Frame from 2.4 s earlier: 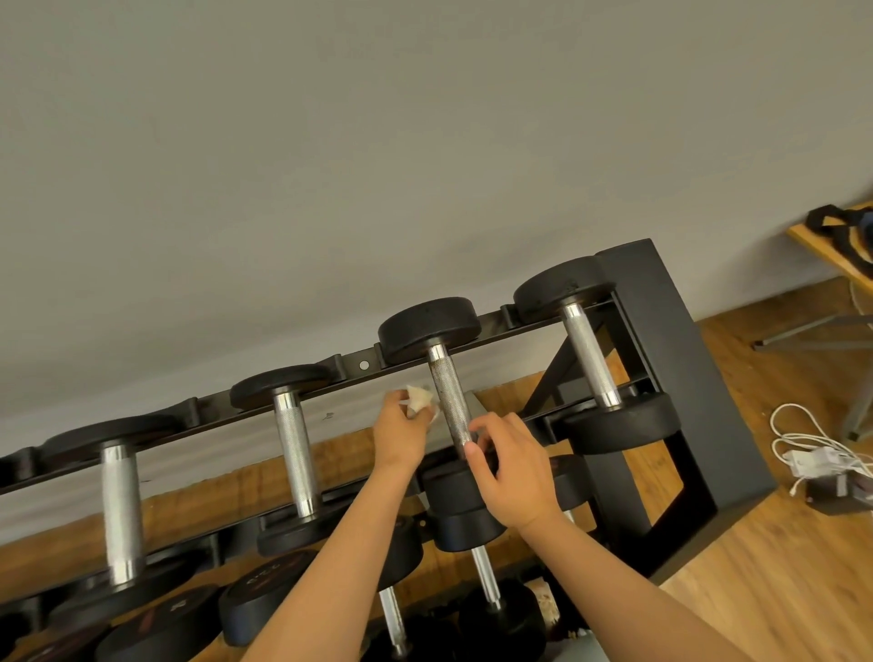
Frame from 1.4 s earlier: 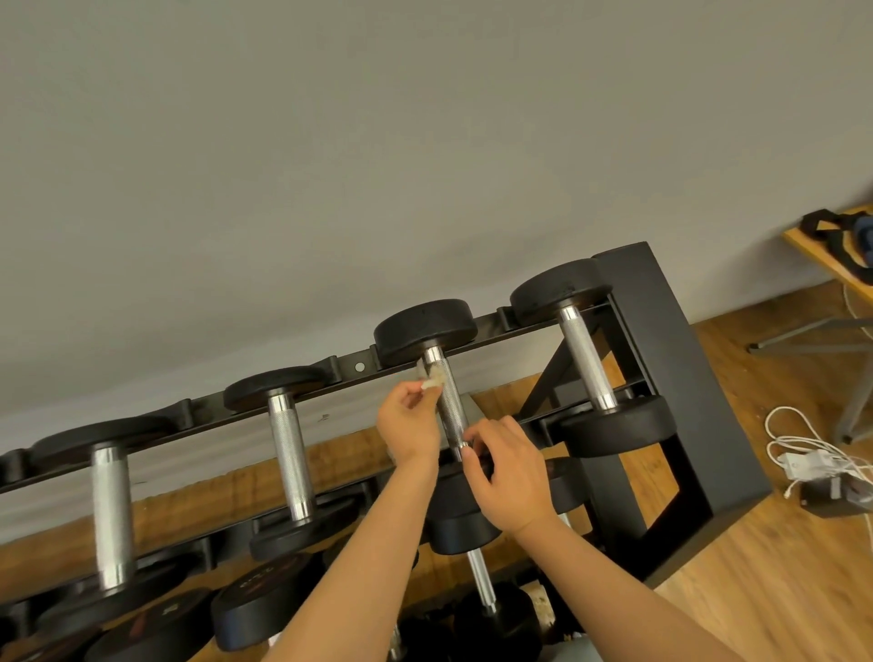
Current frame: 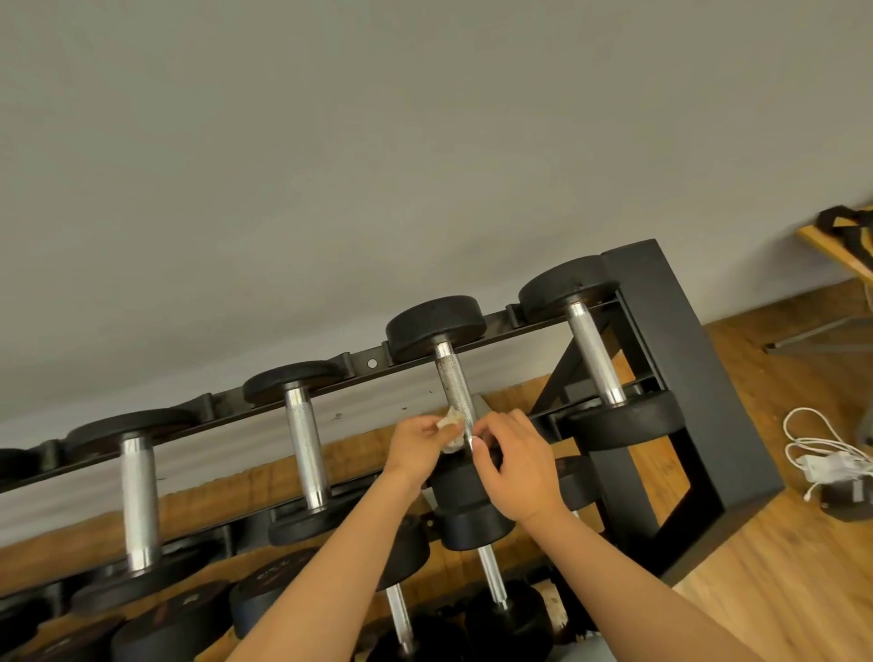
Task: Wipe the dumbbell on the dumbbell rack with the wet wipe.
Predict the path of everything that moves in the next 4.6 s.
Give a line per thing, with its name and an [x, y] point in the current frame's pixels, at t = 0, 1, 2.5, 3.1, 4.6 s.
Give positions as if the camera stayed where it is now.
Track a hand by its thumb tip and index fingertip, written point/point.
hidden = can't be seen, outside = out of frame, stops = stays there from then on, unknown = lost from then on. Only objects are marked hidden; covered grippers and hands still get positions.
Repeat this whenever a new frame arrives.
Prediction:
crumpled white wet wipe: [452, 427] [446, 431] [472, 434] [465, 423] [460, 352]
left hand: [460, 418]/[464, 425] [456, 425]/[456, 419] [443, 431]/[445, 431] [446, 440]/[442, 434] [452, 444]/[455, 439]
right hand: [474, 436]/[476, 441] [461, 433]/[465, 408] [470, 444]/[460, 431] [466, 421]/[469, 420] [461, 350]/[469, 350]

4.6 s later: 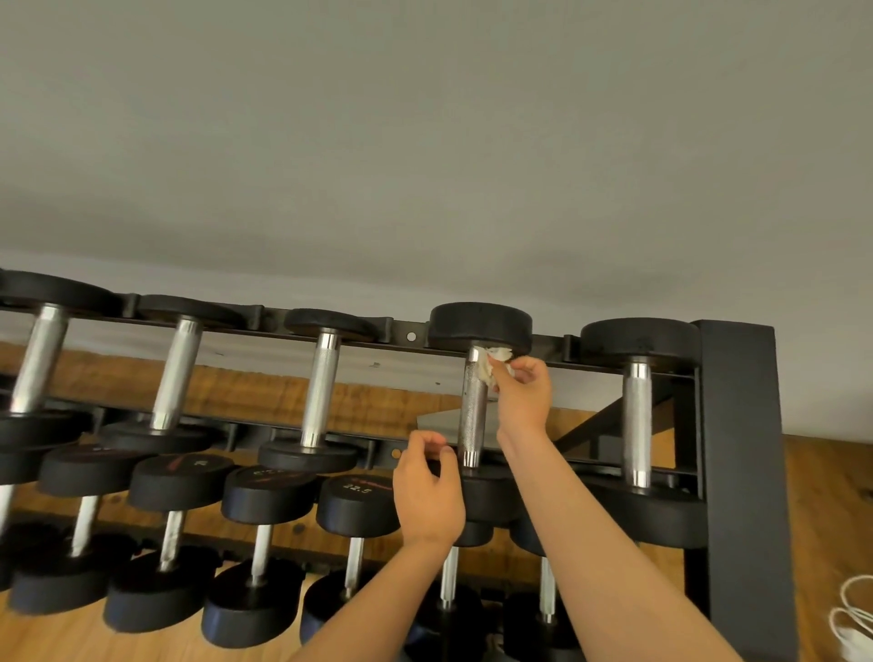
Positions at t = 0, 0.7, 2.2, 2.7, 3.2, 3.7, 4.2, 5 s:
crumpled white wet wipe: [494, 363] [482, 370] [495, 393] [478, 422] [496, 440] [488, 447] [500, 451] [482, 505]
left hand: [446, 448]/[450, 445] [447, 448]/[454, 445] [447, 447]/[459, 451] [447, 447]/[461, 454] [446, 450]/[460, 454] [446, 448]/[456, 451] [445, 447]/[456, 452] [441, 456]/[459, 466]
right hand: [496, 361]/[503, 365] [476, 358]/[475, 359] [488, 378]/[482, 382] [467, 411]/[465, 416] [481, 426]/[485, 441] [463, 459]/[479, 466] [479, 458]/[495, 474] [477, 512]/[480, 509]

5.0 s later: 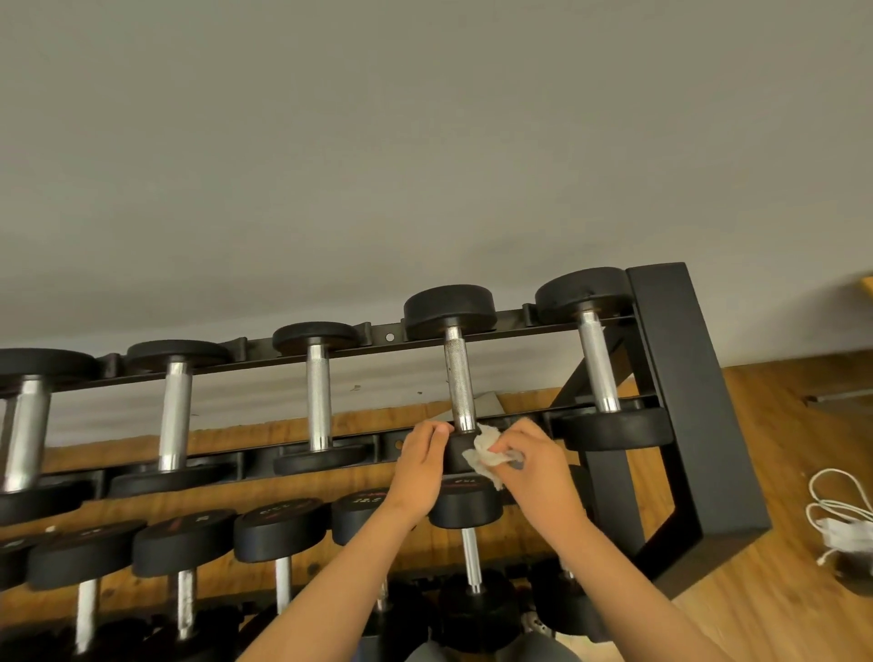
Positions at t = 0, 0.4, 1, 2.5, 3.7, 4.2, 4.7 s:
crumpled white wet wipe: [487, 453] [511, 429] [522, 434] [524, 427] [529, 437] [483, 436] [478, 446]
left hand: [442, 425]/[459, 432] [439, 425]/[456, 434] [469, 441]/[456, 430] [480, 431]/[463, 427] [479, 433]/[466, 425] [467, 440]/[461, 408] [486, 465]/[480, 438]
right hand: [484, 461]/[486, 457] [499, 438]/[504, 435] [514, 437]/[515, 425] [526, 439]/[522, 428] [526, 450]/[518, 437] [481, 459]/[473, 439] [502, 458]/[490, 417]

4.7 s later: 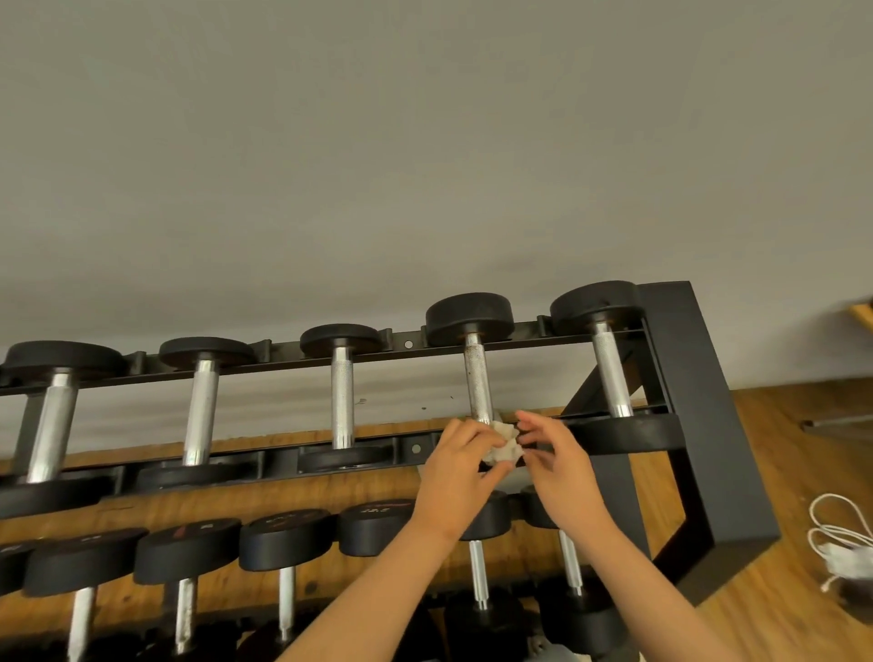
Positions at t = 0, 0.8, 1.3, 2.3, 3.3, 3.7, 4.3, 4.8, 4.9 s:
crumpled white wet wipe: [502, 444] [481, 452] [444, 434] [437, 449] [461, 453] [564, 452] [668, 419] stops
left hand: [510, 462]/[504, 436] [491, 463]/[494, 452] [448, 445]/[450, 432] [440, 461]/[444, 444] [466, 466]/[466, 446] [557, 458]/[567, 439] [653, 447]/[637, 407] stops
right hand: [524, 456]/[515, 415] [501, 467]/[498, 422] [491, 462]/[493, 419] [484, 467]/[493, 422] [496, 471]/[497, 422] [558, 468]/[547, 430] [665, 424]/[657, 409] [655, 420]/[656, 414] [654, 422]/[657, 419]

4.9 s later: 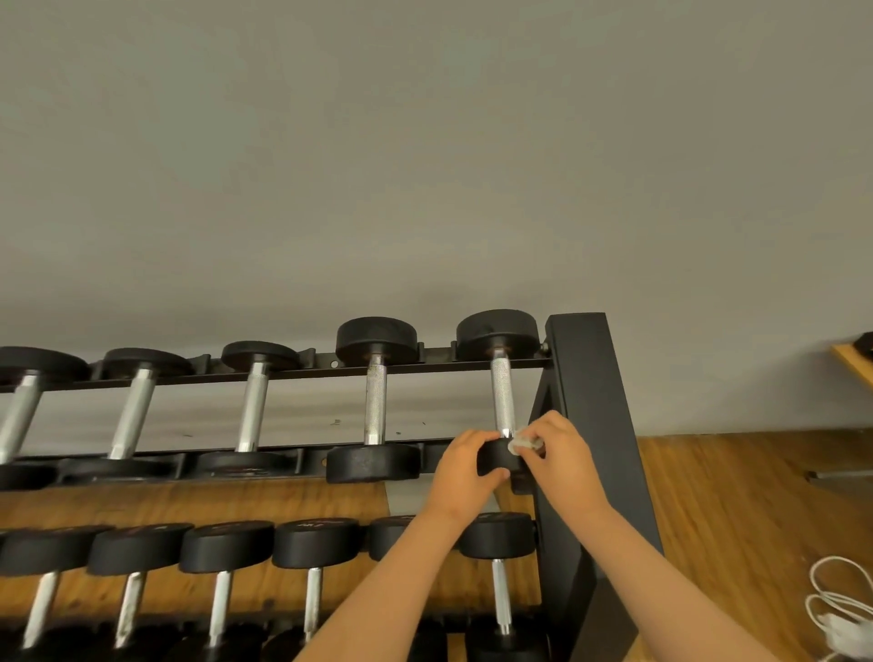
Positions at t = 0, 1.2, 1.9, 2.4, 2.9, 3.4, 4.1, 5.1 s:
crumpled white wet wipe: [524, 444] [528, 448] [543, 444] [554, 464] [564, 451] [563, 450] [564, 457] [561, 443]
right hand: [515, 444]/[519, 441] [515, 448]/[522, 450] [528, 443]/[534, 444] [543, 464]/[548, 468] [561, 454]/[557, 451] [562, 455]/[553, 452] [557, 460]/[548, 456] [560, 449]/[557, 440]

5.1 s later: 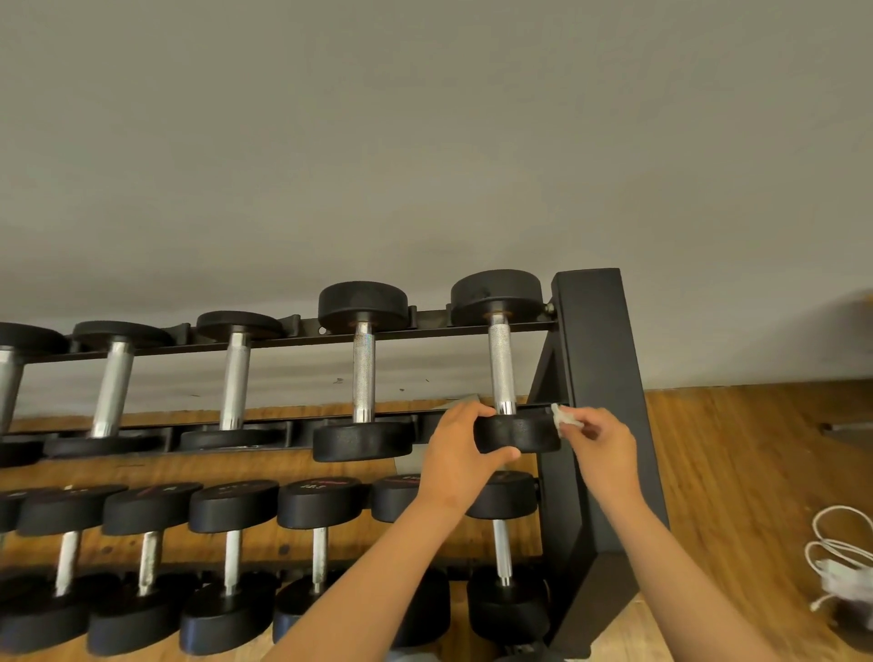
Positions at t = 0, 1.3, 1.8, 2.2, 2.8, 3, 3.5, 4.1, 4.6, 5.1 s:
crumpled white wet wipe: [563, 418] [501, 431] [487, 437] [459, 423] [452, 428] [451, 427] [454, 426] [466, 443] [519, 422] [521, 398]
left hand: [519, 446]/[496, 409] [498, 437]/[499, 426] [485, 441]/[484, 443] [464, 430]/[462, 423] [449, 437]/[459, 439] [451, 434]/[461, 430] [456, 437]/[464, 428] [467, 450]/[468, 439] [519, 418]/[516, 410] [475, 386]/[485, 384]
right hand: [562, 424]/[560, 414] [505, 447]/[502, 403] [496, 445]/[496, 406] [497, 445]/[497, 408] [497, 447]/[498, 408] [498, 448]/[499, 407] [497, 448]/[497, 409] [498, 447]/[498, 408] [518, 427]/[506, 404] [512, 404]/[512, 401]

